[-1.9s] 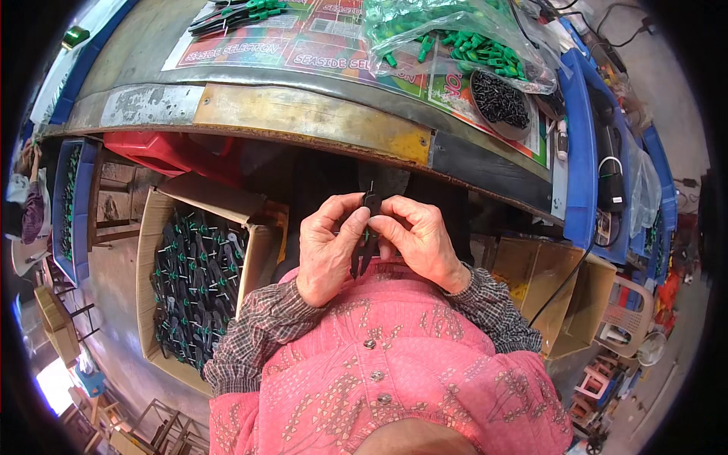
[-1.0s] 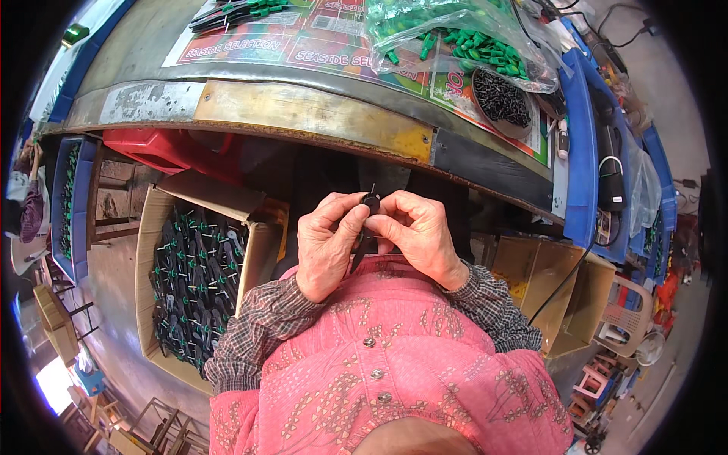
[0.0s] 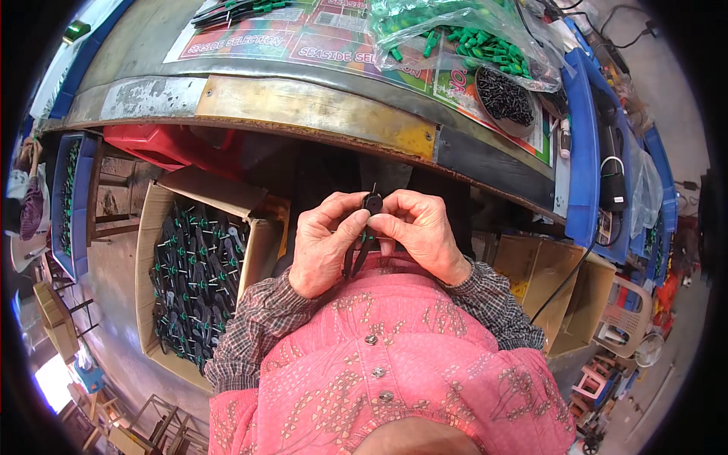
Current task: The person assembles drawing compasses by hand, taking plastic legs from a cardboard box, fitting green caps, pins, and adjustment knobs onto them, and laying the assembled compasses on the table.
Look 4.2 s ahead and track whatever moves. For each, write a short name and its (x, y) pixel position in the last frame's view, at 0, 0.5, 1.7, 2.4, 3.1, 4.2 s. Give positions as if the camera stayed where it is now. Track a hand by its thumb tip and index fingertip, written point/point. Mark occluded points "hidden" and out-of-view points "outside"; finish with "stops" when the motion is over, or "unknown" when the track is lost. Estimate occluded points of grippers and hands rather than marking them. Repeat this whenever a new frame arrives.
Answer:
black compass legs: (363, 237) (360, 238) (365, 241) (357, 236) (360, 238) (354, 214)
left hand: (365, 215)/(373, 201) (364, 218)/(372, 205) (365, 219)/(372, 218) (366, 220)/(365, 216) (368, 223)/(367, 222) (362, 197)/(362, 196)
right hand: (373, 220)/(374, 221) (369, 222)/(374, 226) (378, 203)/(375, 209) (375, 205)/(371, 202) (375, 212)/(378, 208) (433, 48)/(432, 45)

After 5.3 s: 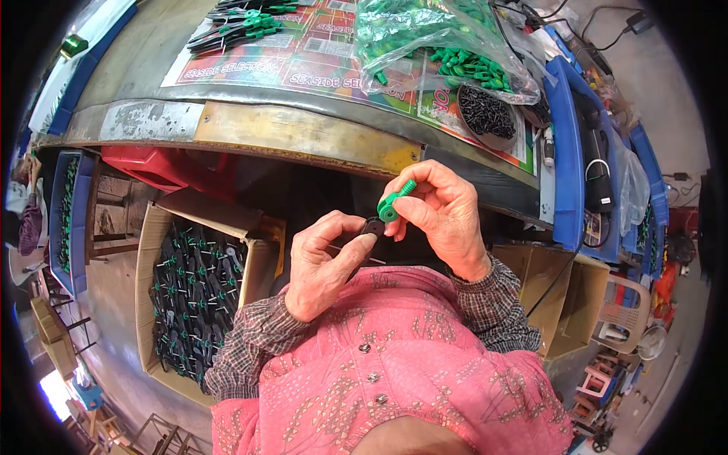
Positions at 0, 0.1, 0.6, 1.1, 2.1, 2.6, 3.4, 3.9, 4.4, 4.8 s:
black compass legs: (363, 245) (363, 246) (366, 244) (366, 246) (365, 247) (369, 266) (366, 266) (352, 235) (331, 196) (329, 192)
green compass cap: (392, 205) (393, 207) (397, 214) (395, 217) (388, 228) (384, 228) (374, 206) (367, 188) (343, 143) (339, 140)
left hand: (368, 241)/(372, 235) (371, 243)/(373, 236) (375, 246)/(374, 237) (374, 249)/(371, 237) (376, 249)/(372, 238) (377, 249)/(377, 247) (374, 247)/(374, 245) (361, 215)/(355, 212) (338, 175)/(332, 172) (335, 168)/(329, 166)
right hand: (397, 201)/(396, 187) (397, 203)/(395, 191) (403, 210)/(402, 202) (403, 213)/(401, 206) (393, 227)/(390, 218) (387, 212)/(380, 217) unknown

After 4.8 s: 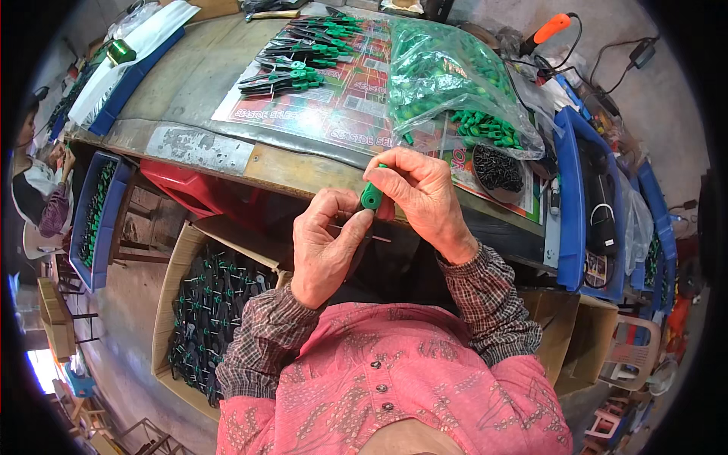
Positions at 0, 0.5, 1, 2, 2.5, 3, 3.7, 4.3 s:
black compass legs: (361, 237) (358, 230) (356, 228) (383, 252) (383, 255) (384, 261) (390, 269) (384, 264)
green compass cap: (372, 195) (368, 188) (366, 184) (393, 217) (393, 222) (395, 227) (401, 229) (405, 234)
small black pin: hidden hidden hidden hidden hidden (489, 198) (421, 240) (405, 244)
left hand: (367, 217)/(362, 215) (365, 210)/(360, 208) (361, 208)/(356, 207) (387, 232)/(386, 234) (387, 238)/(386, 237) (388, 244)/(388, 241) (397, 248)/(396, 246) (396, 257)/(389, 252)
right hand: (372, 173)/(367, 177) (368, 167)/(364, 172) (428, 185)/(425, 181) (489, 202)/(498, 184) (489, 201)/(496, 190) (494, 201)/(500, 196) (426, 247)/(430, 237) (405, 253)/(414, 243)

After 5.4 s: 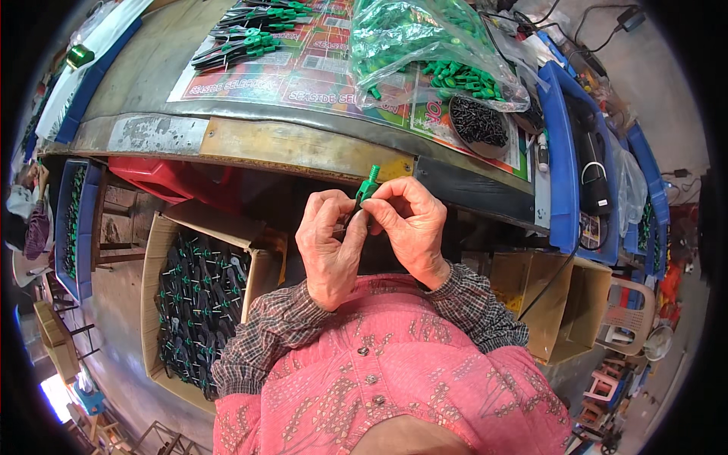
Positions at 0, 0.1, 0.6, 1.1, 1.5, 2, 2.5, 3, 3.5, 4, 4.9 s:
black compass legs: (351, 223) (352, 223) (362, 232) (349, 221) (334, 192) (219, 84) (225, 72) (228, 71) (228, 63) hidden hidden
green compass cap: (367, 188) (369, 189) (372, 190) (372, 190) (365, 166) (247, 70) (253, 64) (254, 63) (251, 54) hidden hidden
left hand: (362, 214)/(356, 211) (363, 215)/(357, 212) (366, 219)/(360, 215) (365, 222)/(356, 203) (340, 197)/(336, 167) (233, 92)/(234, 71) (237, 85)/(241, 66) (238, 81)/(236, 49) (239, 73)/(240, 41) (213, 114)/(214, 87) (206, 381)/(197, 374)
right hand: (365, 203)/(374, 201) (369, 198)/(377, 196) (365, 203)/(364, 201) (363, 203)/(367, 204) (367, 179)/(369, 174) (368, 185)/(366, 179) (365, 193)/(364, 186) (363, 194)/(363, 188) (363, 194)/(363, 187) (375, 187)/(370, 180) (387, 168)/(381, 161)

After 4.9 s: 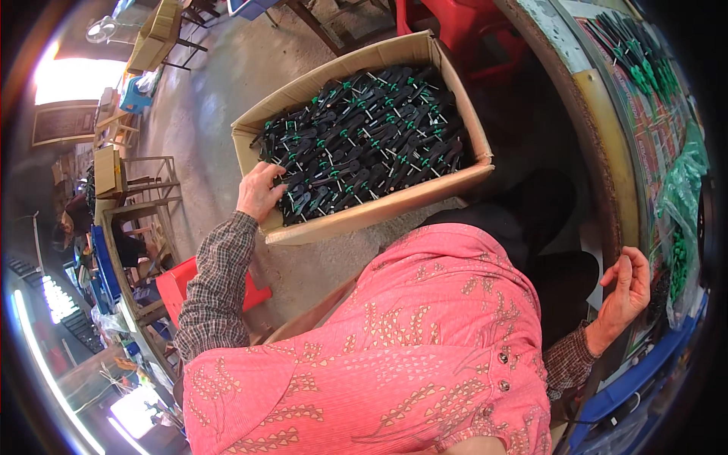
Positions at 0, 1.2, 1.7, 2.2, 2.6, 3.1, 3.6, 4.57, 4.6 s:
black compass legs: hidden (421, 177) (569, 239) (578, 250) (578, 258) (589, 275) (587, 276) (585, 288) (584, 289)
left hand: (282, 187)/(281, 174) (418, 165)/(429, 163) (576, 237)/(582, 221) (582, 244)/(590, 230) (590, 245)/(595, 237) (602, 263)/(604, 260) (601, 264)/(601, 260) (599, 284)/(598, 278) (598, 285)/(597, 279)
right hand: (626, 255)/(626, 246) (583, 252)/(585, 244) (561, 250)/(559, 246) (566, 259)/(570, 251) (571, 275)/(584, 265) (655, 327)/(655, 328) (650, 329)/(658, 332) (654, 337)/(657, 334) (652, 338)/(656, 334)

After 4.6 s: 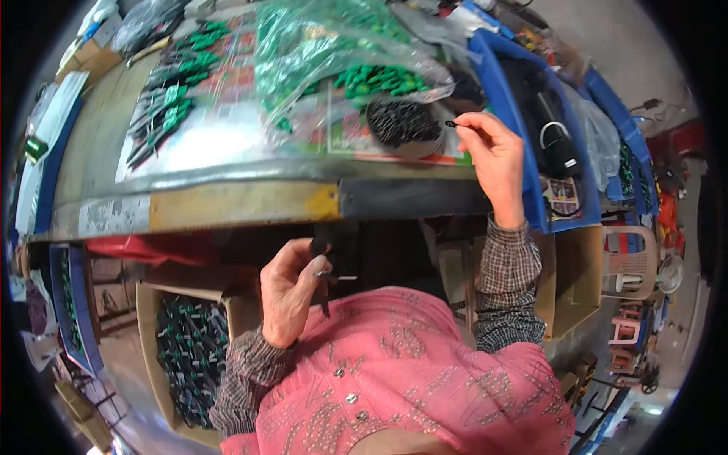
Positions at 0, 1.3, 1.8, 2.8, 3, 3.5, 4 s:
black compass legs: (322, 276) (322, 288) (323, 295) (311, 290) (313, 293) (307, 288) (303, 286)
small black insert with metal tip: (450, 123) (323, 265) (321, 269) (315, 252) (314, 259) (308, 249) (303, 246)
left hand: (322, 257)/(325, 249) (329, 277)/(329, 269) (327, 276)/(326, 276) (314, 270)/(317, 270) (317, 272)/(320, 273) (308, 265)/(311, 264) (300, 267)/(307, 257)
right hand: (458, 131)/(455, 125) (335, 262)/(328, 253) (334, 266)/(331, 259) (324, 266)/(323, 245) (318, 262)/(316, 252) (318, 265)/(322, 256) (315, 288)/(311, 273)

